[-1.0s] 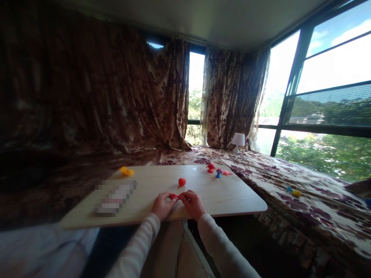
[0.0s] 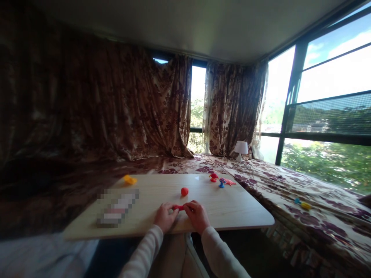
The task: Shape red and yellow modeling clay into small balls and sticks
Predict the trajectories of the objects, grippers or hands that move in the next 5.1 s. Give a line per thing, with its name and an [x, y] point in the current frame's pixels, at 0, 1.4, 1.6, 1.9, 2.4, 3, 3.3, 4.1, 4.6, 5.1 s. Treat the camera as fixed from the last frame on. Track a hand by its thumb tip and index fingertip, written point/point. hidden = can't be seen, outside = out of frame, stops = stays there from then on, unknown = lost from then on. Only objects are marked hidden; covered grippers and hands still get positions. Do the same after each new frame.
right hand: [185, 205]/[182, 209] [186, 212]/[181, 201] [183, 215]/[180, 198] [183, 214]/[179, 200] [182, 216]/[179, 201] [181, 216]/[178, 202] [181, 217]/[177, 202] [182, 217]/[176, 202] [183, 216]/[178, 201] [184, 205]/[181, 208]

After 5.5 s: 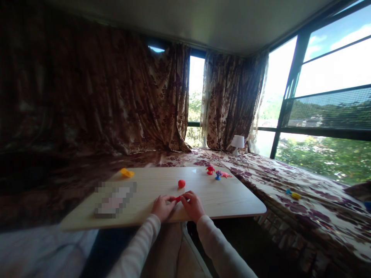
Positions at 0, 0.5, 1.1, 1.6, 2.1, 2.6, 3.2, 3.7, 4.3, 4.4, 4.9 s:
left hand: [176, 200]/[176, 198] [175, 198]/[176, 198] [175, 198]/[176, 199] [174, 199]/[175, 197] [174, 198]/[175, 197] [175, 198]/[176, 198] [166, 203]/[169, 200] stops
right hand: [182, 197]/[179, 198] [180, 201]/[177, 198] [180, 203]/[177, 197] [181, 197]/[179, 198] [181, 198]/[179, 199] [181, 199]/[178, 196] [185, 204]/[174, 200] [185, 204]/[173, 200] [184, 205]/[172, 204] [185, 204]/[173, 202] [186, 204]/[174, 199]

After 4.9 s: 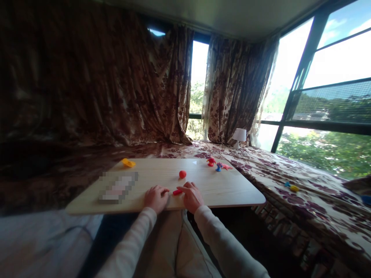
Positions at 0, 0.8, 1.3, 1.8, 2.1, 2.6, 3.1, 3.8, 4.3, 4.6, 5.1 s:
left hand: [166, 192]/[169, 192] [173, 193]/[175, 189] [174, 193]/[174, 193] [175, 194]/[174, 193] [175, 193]/[173, 194] [175, 194]/[173, 195] [173, 192]/[173, 193] [174, 191]/[174, 190] [174, 190]/[174, 190] [174, 192]/[173, 192] [173, 193]/[175, 187]

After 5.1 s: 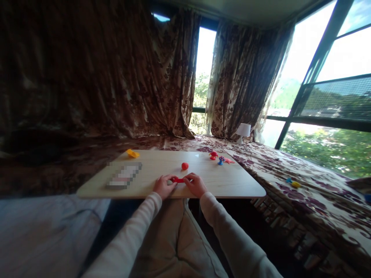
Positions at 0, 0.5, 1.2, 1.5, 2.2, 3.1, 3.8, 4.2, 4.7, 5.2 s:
right hand: [184, 179]/[182, 179] [182, 183]/[180, 179] [182, 183]/[179, 180] [184, 184]/[181, 180] [184, 181]/[181, 180] [185, 182]/[174, 177] [187, 183]/[176, 175] [182, 177]/[177, 174] [184, 177]/[183, 179] [199, 177]/[195, 179]

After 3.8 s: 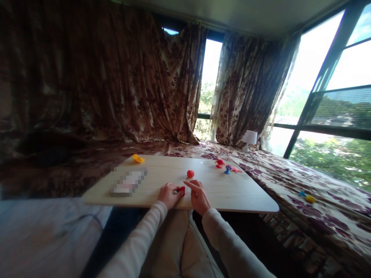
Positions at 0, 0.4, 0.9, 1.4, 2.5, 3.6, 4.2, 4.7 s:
red clay strip: [181, 189] [180, 186] [187, 190] [189, 191] [192, 190] [183, 188] [183, 182] [184, 184]
left hand: [184, 190]/[183, 191] [182, 188]/[183, 189] [179, 189]/[181, 183] [187, 194]/[191, 186] [195, 195]/[195, 188] [184, 190]/[184, 188] [184, 184]/[185, 184] [184, 185]/[184, 184]
right hand: [193, 192]/[182, 183] [188, 185]/[183, 182] [190, 185]/[189, 187] [205, 186]/[202, 187] [205, 187]/[200, 189] [188, 190]/[186, 189] [187, 191]/[185, 184] [184, 189]/[184, 191]

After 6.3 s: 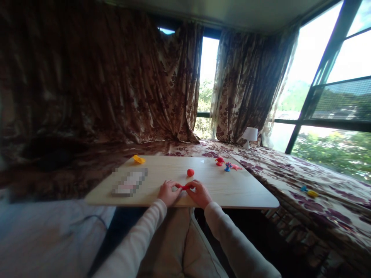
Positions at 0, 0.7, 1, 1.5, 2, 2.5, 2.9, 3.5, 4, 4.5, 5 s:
right hand: [188, 188]/[185, 187] [187, 187]/[186, 190] [191, 187]/[183, 187] [195, 191]/[182, 187] [193, 192]/[179, 188] [196, 190]/[183, 186] [197, 189]/[185, 187] [195, 190]/[183, 189] [194, 191]/[181, 190] [193, 193]/[179, 189] [192, 193]/[178, 190]

